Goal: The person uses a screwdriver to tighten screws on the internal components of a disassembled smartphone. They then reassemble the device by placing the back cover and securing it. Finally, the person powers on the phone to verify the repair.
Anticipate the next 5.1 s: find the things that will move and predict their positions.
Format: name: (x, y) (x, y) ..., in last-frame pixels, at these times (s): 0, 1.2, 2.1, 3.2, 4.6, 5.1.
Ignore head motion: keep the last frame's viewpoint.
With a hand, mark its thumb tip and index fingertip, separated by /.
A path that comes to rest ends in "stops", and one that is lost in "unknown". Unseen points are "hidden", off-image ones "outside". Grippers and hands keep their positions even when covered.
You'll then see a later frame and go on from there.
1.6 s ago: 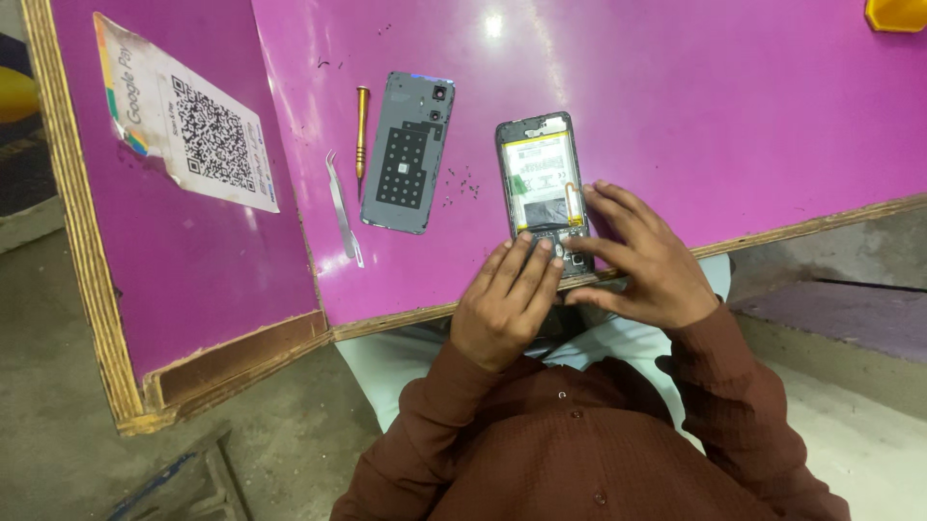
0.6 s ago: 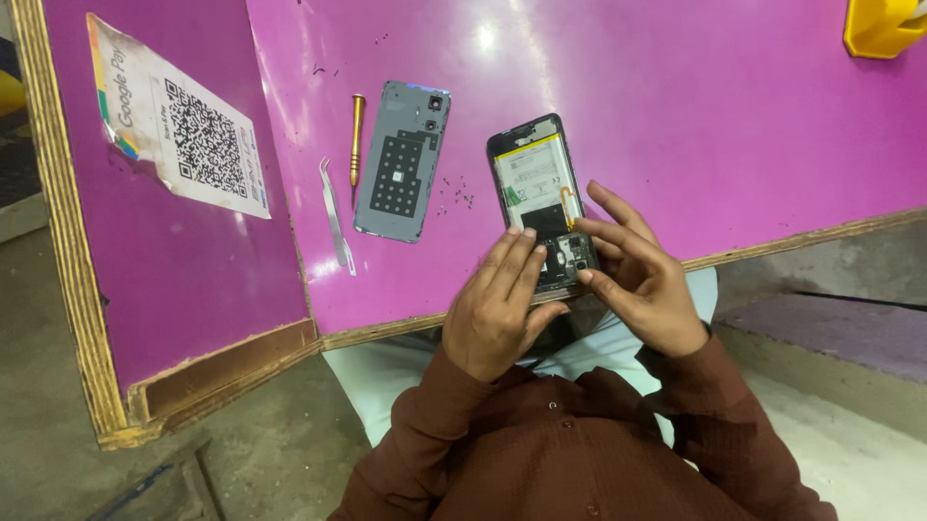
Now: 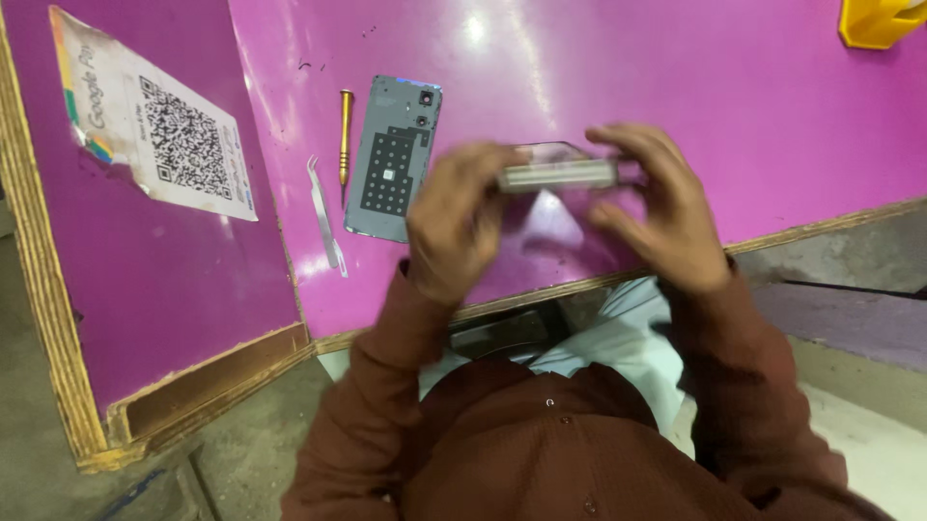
smartphone without back cover: (558, 174) (576, 184) (583, 160) (577, 175) (568, 188) (568, 192)
left hand: (503, 178)/(514, 148) (568, 216)/(544, 114) (566, 217)/(564, 174) (526, 186)/(534, 177) (545, 157)/(537, 117) (541, 160)/(536, 120)
right hand: (583, 211)/(595, 133) (585, 202)/(567, 210) (608, 171)/(568, 151) (593, 188)/(560, 163) (570, 213)/(548, 179) (575, 217)/(549, 167)

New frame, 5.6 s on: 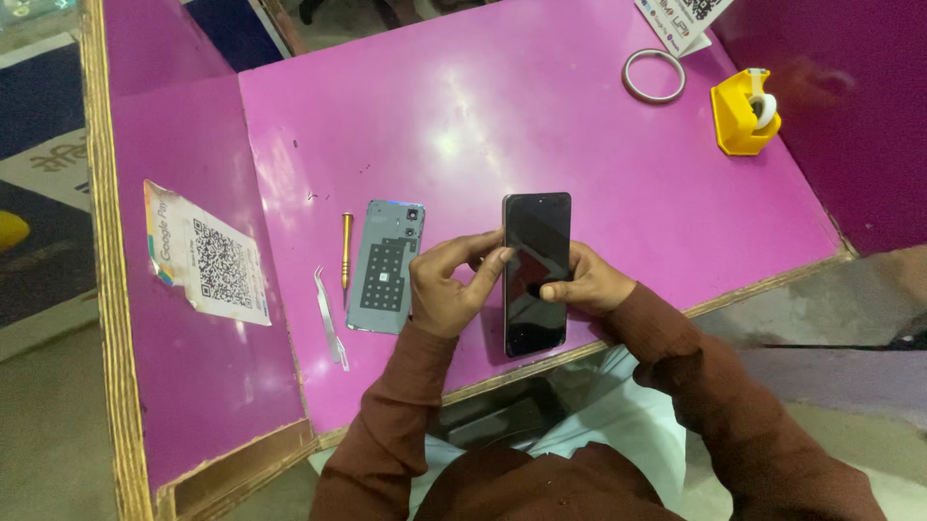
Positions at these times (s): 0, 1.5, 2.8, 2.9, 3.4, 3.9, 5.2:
smartphone without back cover: (537, 274) (543, 281) (529, 270) (520, 268) (521, 273) (520, 245) (503, 224)
left hand: (507, 250)/(501, 228) (505, 253)/(501, 201) (517, 284)/(499, 187) (509, 280)/(485, 182) (513, 292)/(501, 187) (484, 225)/(482, 173) (479, 222)/(458, 181)
right hand: (544, 293)/(519, 260) (568, 267)/(511, 262) (565, 258)/(521, 262) (548, 267)/(516, 260) (541, 277)/(514, 270) (547, 256)/(516, 229) (551, 222)/(519, 227)

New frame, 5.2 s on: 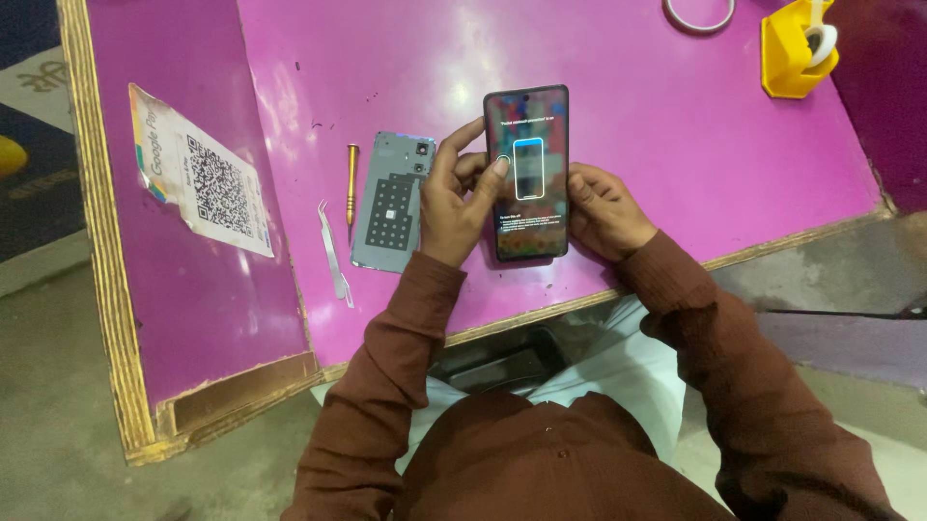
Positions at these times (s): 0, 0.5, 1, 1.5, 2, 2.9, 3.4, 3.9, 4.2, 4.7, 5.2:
smartphone without back cover: (527, 172) (516, 191) (531, 172) stops
left hand: (502, 168)/(482, 121) (533, 178)/(473, 138) (533, 207)/(487, 110) (514, 206)/(487, 114) (510, 208)/(484, 112) (498, 180)/(484, 122) (507, 210)/(484, 117) (531, 202)/(487, 117) (508, 215)/(485, 120) (492, 180)/(482, 122) (504, 205)/(484, 117)
right hand: (579, 174)/(543, 178) (561, 200)/(529, 200) (575, 179)/(548, 187) (580, 173)/(547, 181) (579, 174)/(545, 179) (576, 179)/(544, 185) (579, 176)/(545, 182) (565, 187)/(535, 184) (574, 183)/(540, 178) stops

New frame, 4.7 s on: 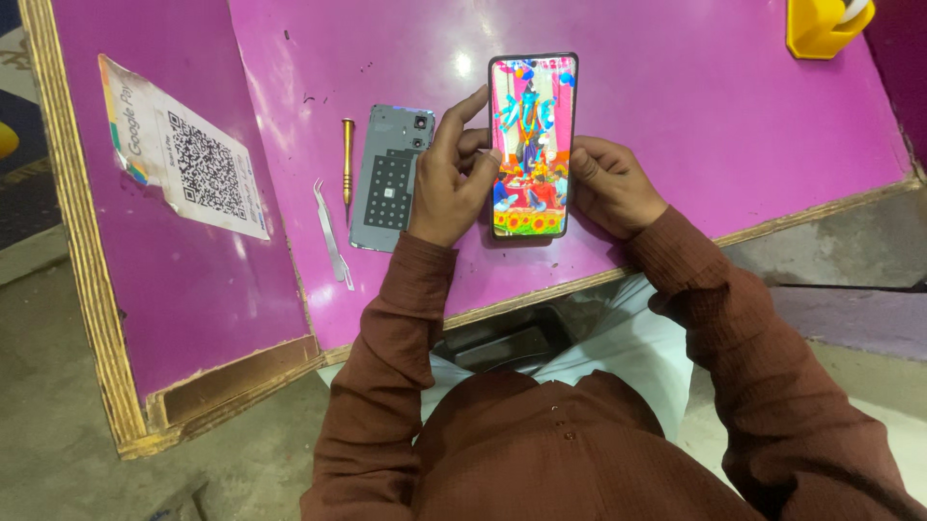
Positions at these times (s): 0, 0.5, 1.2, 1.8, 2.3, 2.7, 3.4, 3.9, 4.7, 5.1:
left hand: (494, 150)/(482, 86) (506, 177)/(484, 81) (525, 146)/(491, 83) (480, 138)/(484, 91) (512, 159)/(483, 89) (497, 168)/(489, 90) (509, 183)/(484, 87) (540, 179)/(483, 87) (531, 171)/(481, 81) (532, 196)/(474, 88)

